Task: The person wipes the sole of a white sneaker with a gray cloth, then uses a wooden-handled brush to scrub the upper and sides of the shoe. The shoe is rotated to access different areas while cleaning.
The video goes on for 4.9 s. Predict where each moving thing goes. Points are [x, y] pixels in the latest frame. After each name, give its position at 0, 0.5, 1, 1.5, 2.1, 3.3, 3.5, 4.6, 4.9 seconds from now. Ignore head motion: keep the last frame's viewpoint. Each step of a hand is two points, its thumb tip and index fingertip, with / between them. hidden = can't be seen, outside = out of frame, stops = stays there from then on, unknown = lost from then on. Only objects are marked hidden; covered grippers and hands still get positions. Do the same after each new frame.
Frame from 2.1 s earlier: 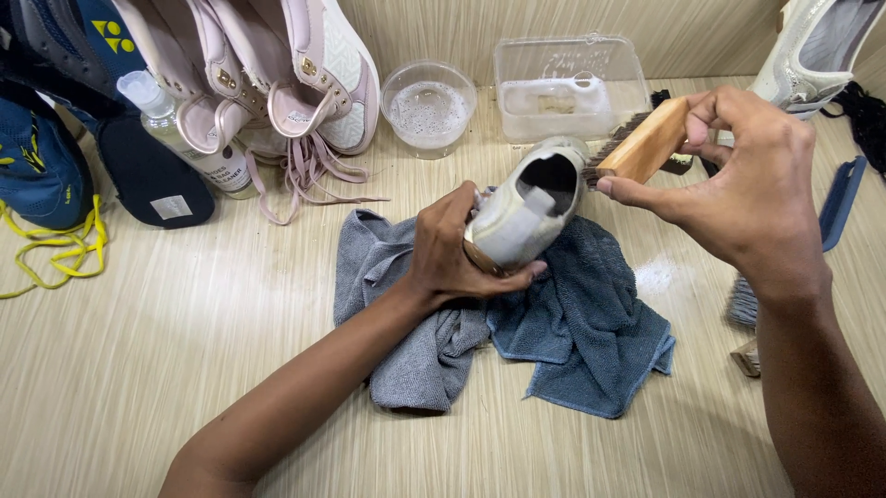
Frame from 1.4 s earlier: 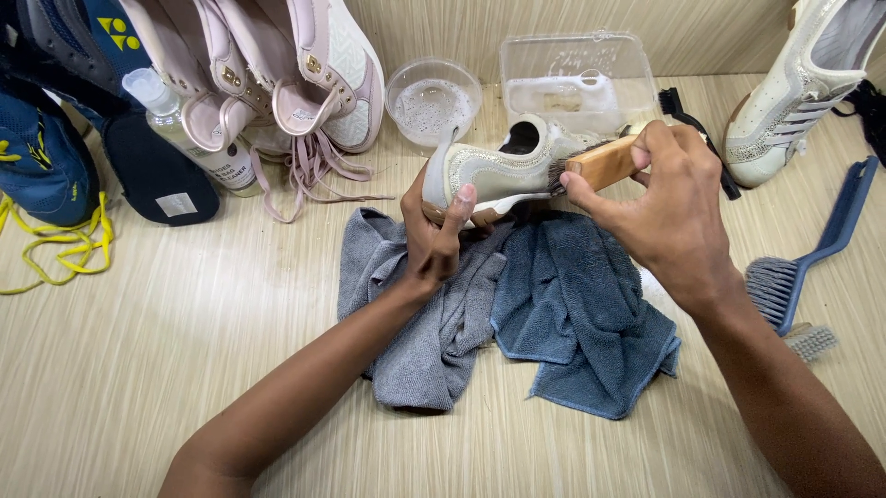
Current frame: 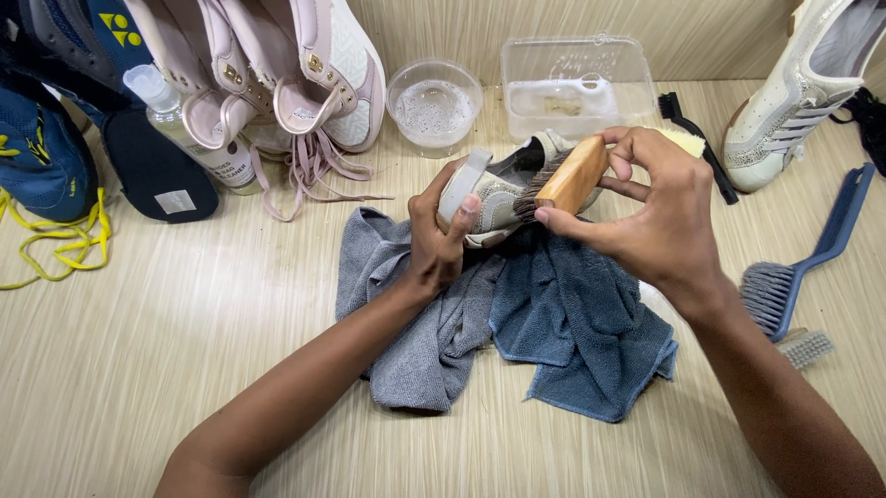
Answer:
white sneaker with gray heel tab: [507, 187] [508, 201] [480, 182] [488, 210] [533, 204] [551, 199] [545, 197] [545, 197] [535, 190]
wooden scrub brush: [566, 180] [574, 153] [511, 206] [529, 195] [624, 149] [639, 134] [608, 159] [648, 148] [605, 175]
left hand: [472, 199]/[484, 170] [470, 200]/[493, 175] [457, 189]/[490, 178] [492, 222]/[503, 179] [511, 242]/[512, 178] [501, 249]/[511, 200] [499, 253]/[505, 208] [492, 248]/[494, 225] [487, 238]/[484, 221]
right hand: [539, 216]/[613, 184] [532, 196]/[631, 191] [490, 252]/[571, 231] [508, 259]/[598, 205] [609, 145]/[661, 125] [601, 145]/[682, 128] [595, 173]/[657, 147] [615, 179]/[703, 153] [586, 211]/[667, 176]

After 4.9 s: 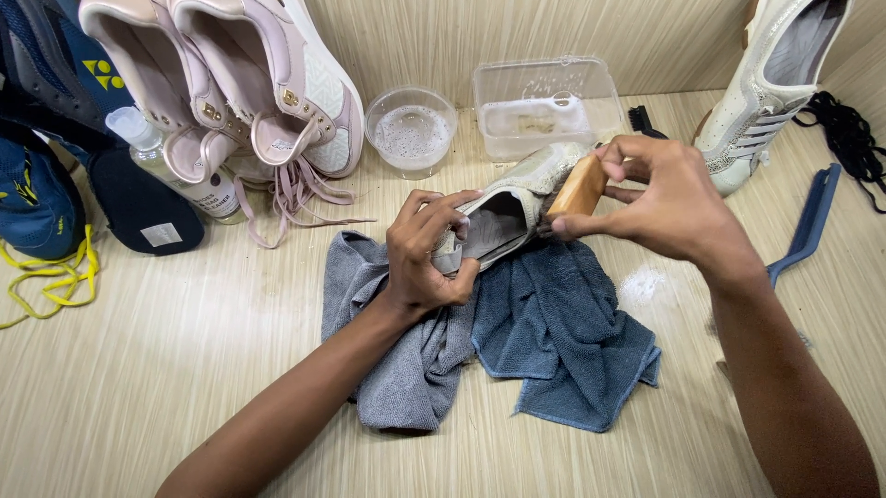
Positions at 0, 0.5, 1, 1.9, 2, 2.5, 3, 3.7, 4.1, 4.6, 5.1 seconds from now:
wooden scrub brush: [574, 191] [587, 174] [611, 156] [590, 157] [576, 169] [556, 186] [591, 153] [574, 159] [568, 163] [539, 166] [602, 148]
left hand: [465, 256]/[461, 239] [464, 253]/[462, 237] [465, 245]/[462, 232] [463, 247]/[457, 236] [463, 249]/[455, 235] [462, 248]/[454, 234] [464, 251]/[460, 235] [468, 247]/[460, 234] [467, 249]/[461, 237] [470, 248]/[461, 244] [490, 273]/[486, 248]
right hand: [559, 225]/[633, 189] [561, 197]/[643, 173] [580, 180]/[649, 163] [567, 169]/[621, 168] [552, 181]/[615, 175] [536, 208]/[603, 190] [561, 174]/[634, 161] [549, 183]/[624, 161] [542, 197]/[612, 166] [537, 181]/[594, 159] [571, 174]/[645, 148]

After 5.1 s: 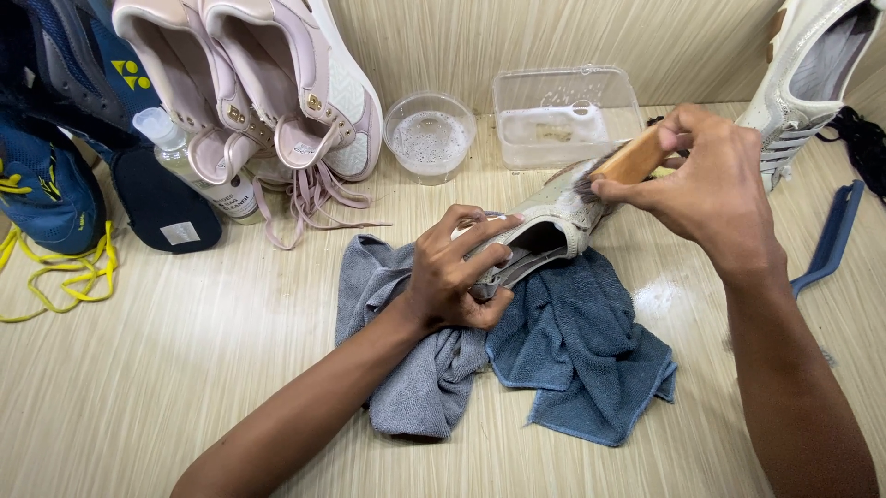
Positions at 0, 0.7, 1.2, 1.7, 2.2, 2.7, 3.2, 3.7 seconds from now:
white sneaker with gray heel tab: [545, 227] [533, 215] stops
wooden scrub brush: [626, 162] [607, 184] [621, 169] [594, 181] [598, 176] [616, 166] [631, 158] [614, 175]
left hand: [508, 284]/[505, 258] [489, 264]/[486, 248] [485, 256]/[481, 244] [485, 256]/[479, 245] [484, 254]/[478, 243] [484, 252]/[482, 238] [485, 250]/[478, 241] [483, 251]/[486, 232]
right hand: [593, 187]/[669, 164] [592, 214]/[670, 180] [594, 194]/[661, 175] [575, 215]/[656, 175] [579, 201]/[660, 170] [587, 192]/[662, 167] [599, 176]/[671, 159] [579, 198]/[651, 180]

